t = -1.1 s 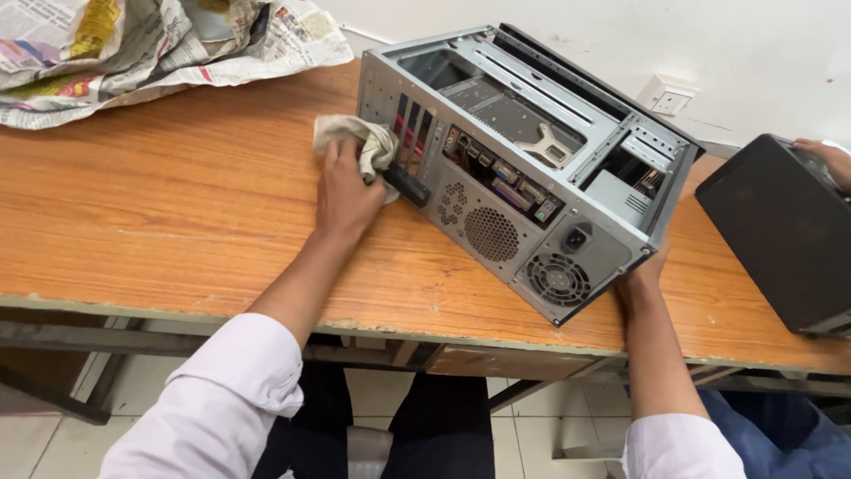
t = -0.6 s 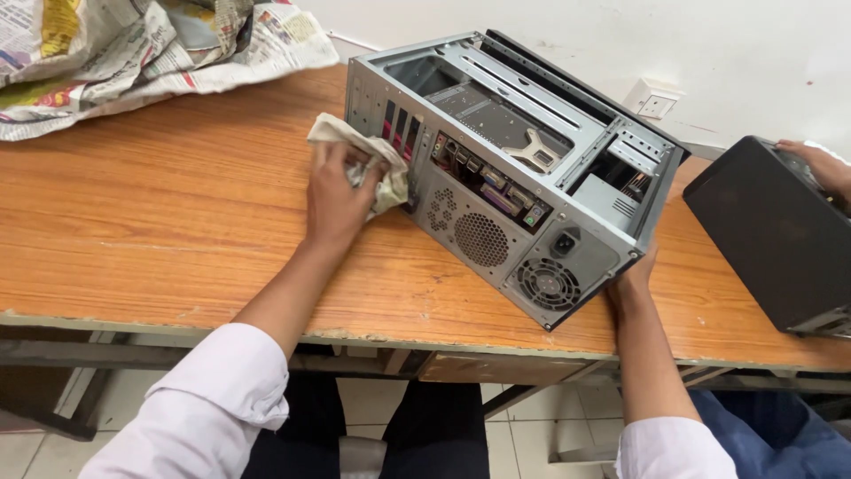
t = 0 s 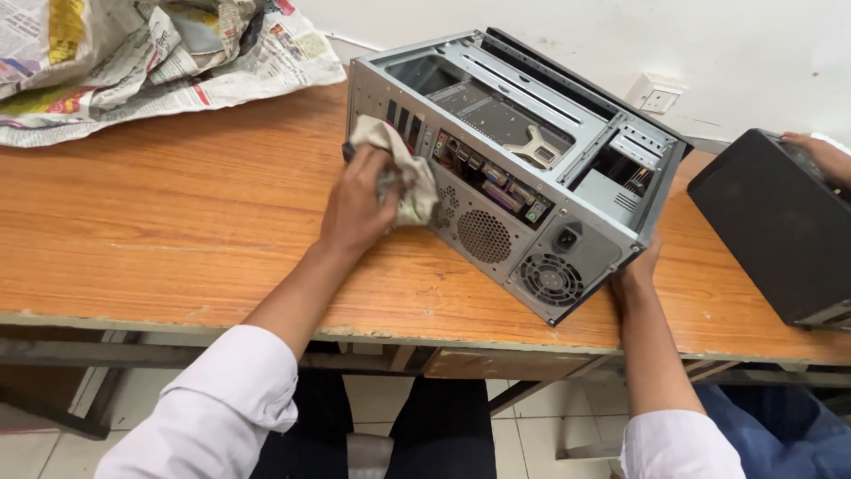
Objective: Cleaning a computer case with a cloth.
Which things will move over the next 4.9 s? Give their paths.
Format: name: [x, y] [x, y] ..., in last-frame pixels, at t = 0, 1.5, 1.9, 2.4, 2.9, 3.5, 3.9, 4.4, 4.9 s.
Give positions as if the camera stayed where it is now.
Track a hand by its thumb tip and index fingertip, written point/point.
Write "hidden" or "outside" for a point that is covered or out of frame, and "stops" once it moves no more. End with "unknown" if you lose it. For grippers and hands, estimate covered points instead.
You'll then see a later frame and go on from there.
off-white cleaning cloth: [398, 168] [389, 165] [371, 172] [362, 169] [365, 161] [363, 157] [375, 160] [391, 172] [391, 169]
left hand: [399, 186]/[394, 164] [394, 176]/[385, 164] [377, 175]/[354, 156] [373, 178]/[357, 156] [373, 178]/[363, 156] [375, 178]/[359, 157] [382, 184]/[374, 167] [398, 189]/[389, 173] [395, 185]/[386, 168]

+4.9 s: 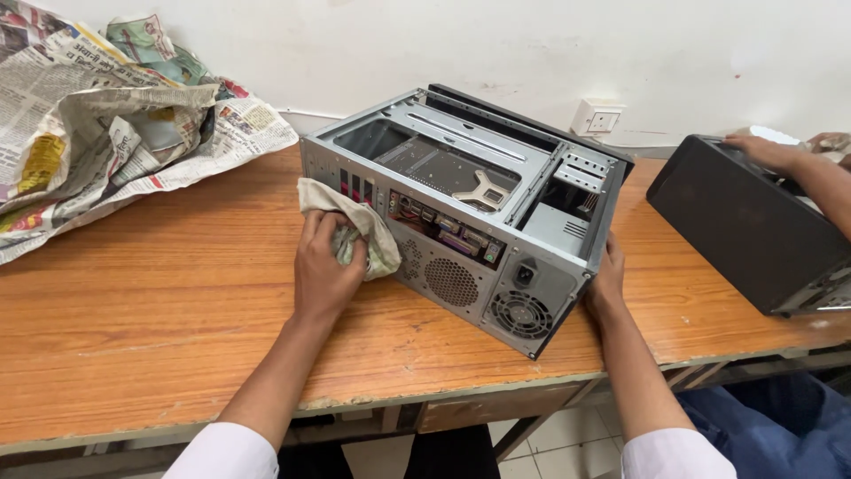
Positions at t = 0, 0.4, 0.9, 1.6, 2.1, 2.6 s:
off-white cleaning cloth: [354, 224] [330, 217] [364, 221] [351, 222] [422, 266] [422, 262]
left hand: [360, 238]/[349, 224] [338, 230]/[324, 219] [370, 241]/[362, 222] [353, 229]/[343, 212] [426, 260]/[411, 246] [415, 251]/[399, 237]

